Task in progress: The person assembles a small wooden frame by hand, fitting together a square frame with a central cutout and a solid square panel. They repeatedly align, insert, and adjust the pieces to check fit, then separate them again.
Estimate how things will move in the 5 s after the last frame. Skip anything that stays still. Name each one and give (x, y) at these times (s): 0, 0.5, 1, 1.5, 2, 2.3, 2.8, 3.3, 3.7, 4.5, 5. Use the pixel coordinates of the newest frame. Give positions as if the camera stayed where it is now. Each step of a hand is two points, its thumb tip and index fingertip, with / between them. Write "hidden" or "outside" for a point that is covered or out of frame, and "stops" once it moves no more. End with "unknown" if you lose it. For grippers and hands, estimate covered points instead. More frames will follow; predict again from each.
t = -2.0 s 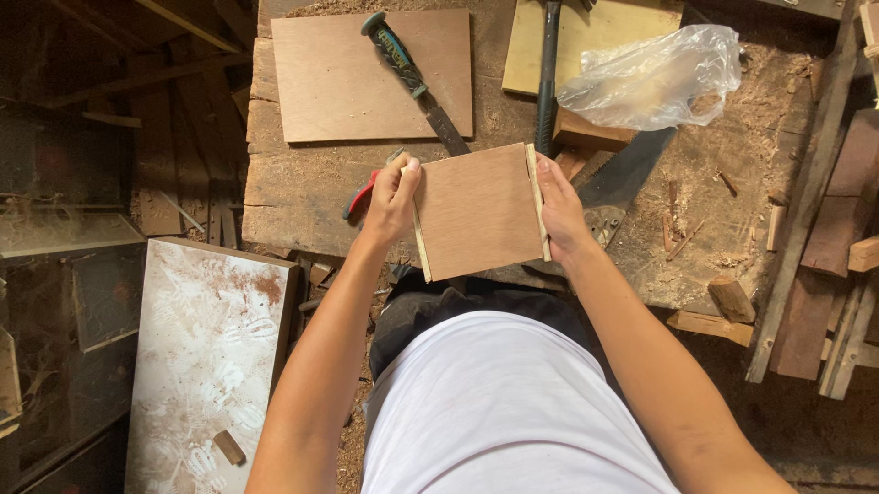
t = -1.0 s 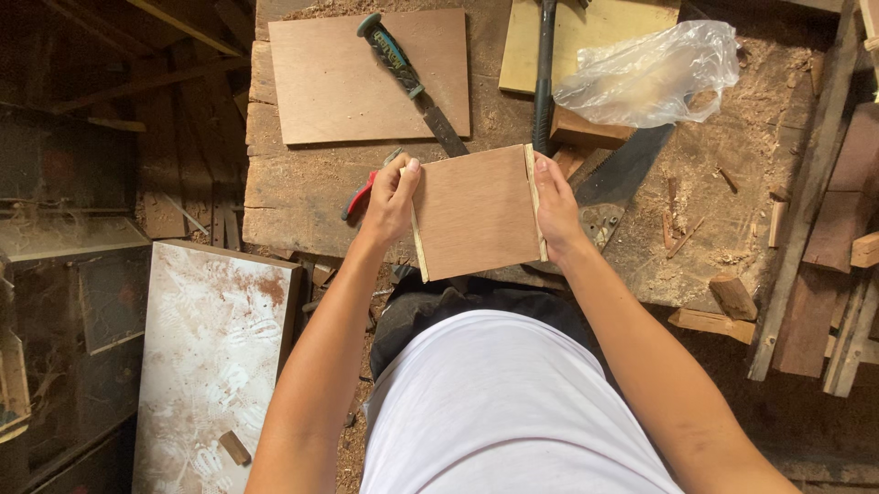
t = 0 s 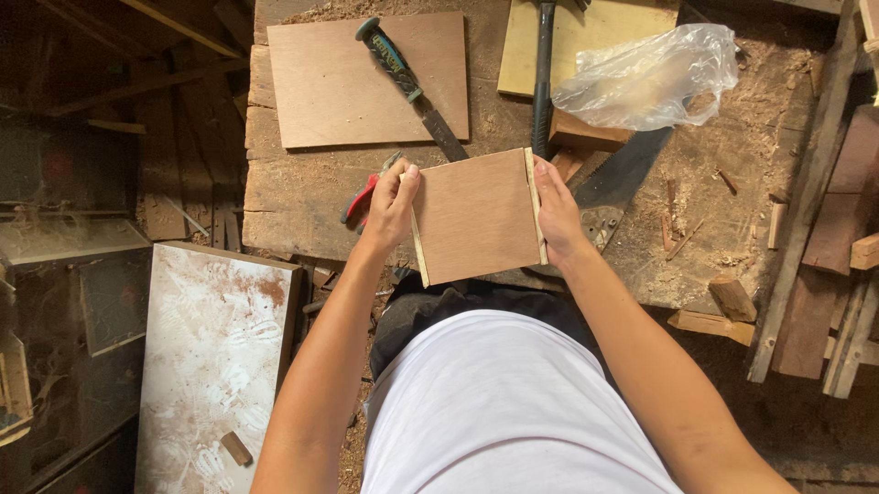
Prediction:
solid square plywood panel: (475, 215) (474, 215) (473, 216) (474, 218) (469, 217) (469, 217) (466, 217) (468, 218) (466, 211) (461, 185) (458, 174)
square plywood frame with cutout: (536, 206) (535, 206) (535, 207) (539, 206) (537, 203) (530, 207) (528, 206) (529, 205) (540, 200) (588, 168) (588, 179)
square plywood frame with cutout: (415, 229) (415, 228) (414, 231) (415, 230) (410, 229) (409, 229) (406, 230) (409, 230) (409, 229) (434, 217) (444, 234)
left hand: (413, 168)/(412, 191) (412, 166)/(412, 188) (411, 168)/(409, 191) (412, 170)/(413, 192) (407, 170)/(412, 191) (405, 169)/(414, 187) (400, 169)/(414, 184) (404, 170)/(409, 190) (399, 166)/(412, 185) (444, 205)/(402, 143) (432, 229)/(388, 212)
right hand: (543, 164)/(520, 158) (542, 166)/(521, 158) (542, 166)/(519, 160) (547, 165)/(523, 159) (545, 163)/(522, 158) (536, 163)/(513, 159) (535, 163)/(511, 157) (531, 164)/(513, 158) (535, 166)/(530, 155) (623, 157)/(657, 145) (496, 236)/(485, 219)

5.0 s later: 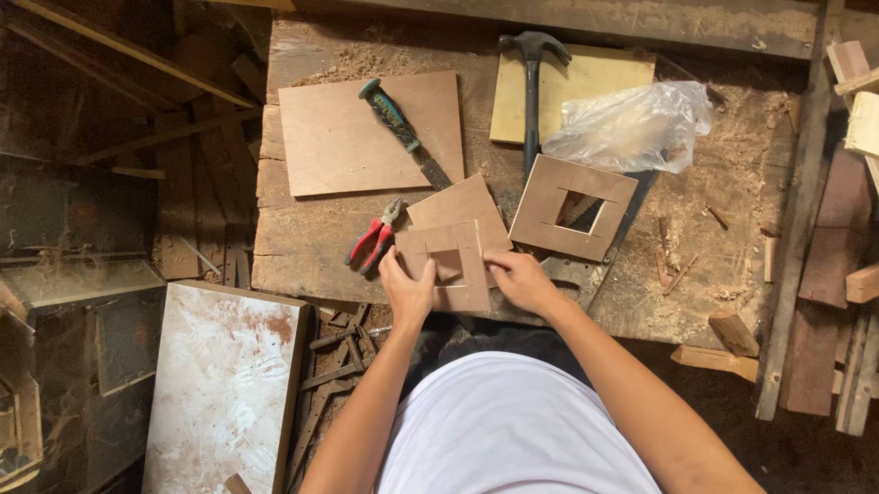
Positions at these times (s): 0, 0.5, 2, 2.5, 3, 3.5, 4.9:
solid square plywood panel: (457, 210) (457, 210) (426, 208) (437, 222) (438, 220) (435, 206) (435, 206)
square plywood frame with cutout: (573, 207) (573, 207) (573, 207) (573, 207) (573, 207) (588, 214) (604, 249)
square plywood frame with cutout: (442, 266) (454, 261) (499, 234) (485, 246) (476, 262) (450, 258) (450, 258)
clear plastic bag: (632, 128) (632, 128) (632, 128) (632, 128) (632, 128) (632, 128) (593, 155)
left hand: (432, 261)/(391, 245) (428, 259)/(417, 259) (444, 244)/(439, 213) (444, 252)/(429, 228) (450, 264)/(408, 247) (509, 256)/(491, 224) (552, 182)/(536, 152)
right hand: (492, 268)/(482, 252) (481, 271)/(492, 233) (526, 252)/(521, 236) (518, 262)/(510, 243) (500, 273)/(506, 252) (586, 231)/(606, 200) (573, 167)/(567, 157)

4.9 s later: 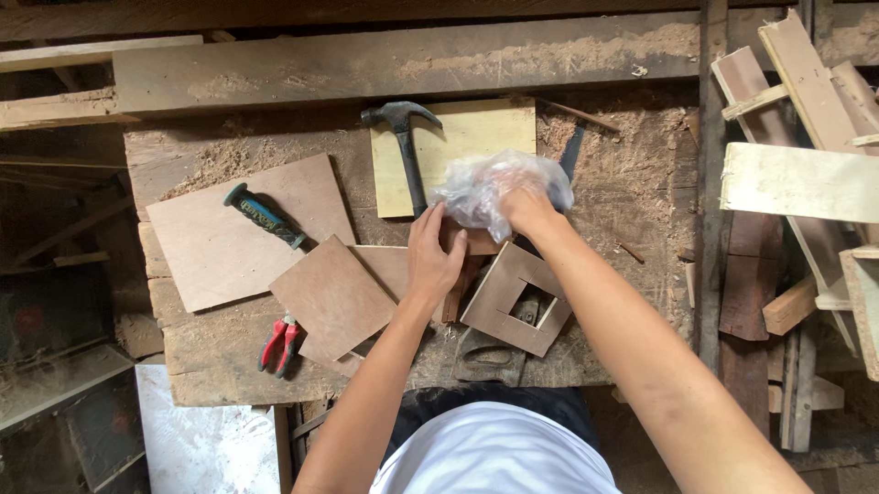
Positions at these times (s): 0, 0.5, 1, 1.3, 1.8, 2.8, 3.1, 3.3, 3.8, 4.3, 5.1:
solid square plywood panel: (334, 295) (334, 295) (334, 295) (334, 295) (338, 283) (325, 287) (311, 288) (300, 293) (323, 282) (370, 283) (327, 297)
square plywood frame with cutout: (522, 299) (522, 299) (522, 299) (522, 299) (522, 299) (522, 299) (522, 299) (522, 299) (522, 299) (527, 288) (380, 329)
square plywood frame with cutout: (350, 350) (350, 350) (350, 350) (350, 350) (350, 350) (350, 350) (361, 332) (361, 325) (331, 251) stops
left hand: (462, 234)/(440, 203) (461, 228)/(440, 200) (421, 260)/(413, 238) (373, 329)/(362, 317) (339, 333)/(307, 337) (311, 328)/(288, 305) (281, 317)/(284, 300) (295, 322)/(289, 320) (316, 320)/(305, 319) (372, 325)/(364, 322) (315, 338)/(318, 323)
right hand: (493, 197)/(487, 183) (469, 192)/(471, 182) (565, 242)/(567, 240) (476, 319)/(477, 312) (410, 343)/(415, 337) (413, 318)/(414, 313) (426, 317)/(428, 314) (428, 305)/(429, 301) (438, 297)/(443, 293) (518, 268)/(520, 268) (396, 321)/(394, 320)

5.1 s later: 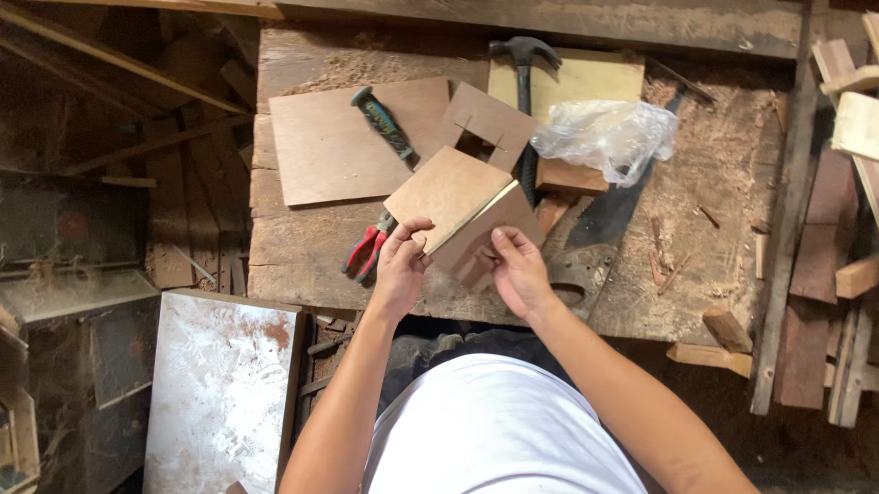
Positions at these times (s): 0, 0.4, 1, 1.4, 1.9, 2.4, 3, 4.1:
solid square plywood panel: (446, 196) (431, 205) (429, 219) (429, 220) (426, 213) (437, 199) (458, 184) (464, 211)
square plywood frame with cutout: (486, 239) (469, 235) (476, 255) (477, 258) (473, 260) (471, 266) (479, 267) (479, 270)
left hand: (420, 239)/(426, 225) (434, 245)/(416, 241) (442, 272)/(421, 268) (442, 273)/(421, 268) (441, 270)/(422, 265) (446, 269)/(430, 254) (470, 285)/(412, 239) (428, 251)/(436, 263)
right hand: (501, 235)/(498, 235) (482, 233)/(479, 233) (493, 250)/(489, 252) (527, 219)/(522, 204) (480, 205)/(489, 216) (489, 210)/(485, 221) (515, 206)/(504, 216) (517, 250)/(501, 255)

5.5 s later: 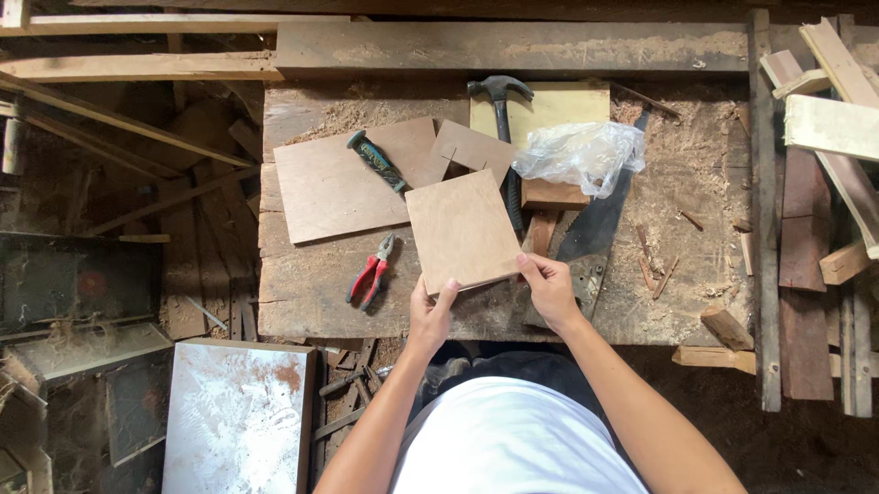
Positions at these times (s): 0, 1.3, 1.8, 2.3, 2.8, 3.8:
solid square plywood panel: (464, 232) (460, 226) (459, 220) stops
square plywood frame with cutout: (488, 283) (480, 280) (476, 273) stops
left hand: (454, 282)/(450, 270) (442, 267)/(446, 263) (440, 255)/(444, 252) (437, 257)/(441, 252) stops
right hand: (520, 258)/(508, 269) (519, 245)/(504, 256) (518, 233)/(504, 245) (516, 238)/(502, 246) (514, 236)/(500, 246) (513, 247)/(503, 257)

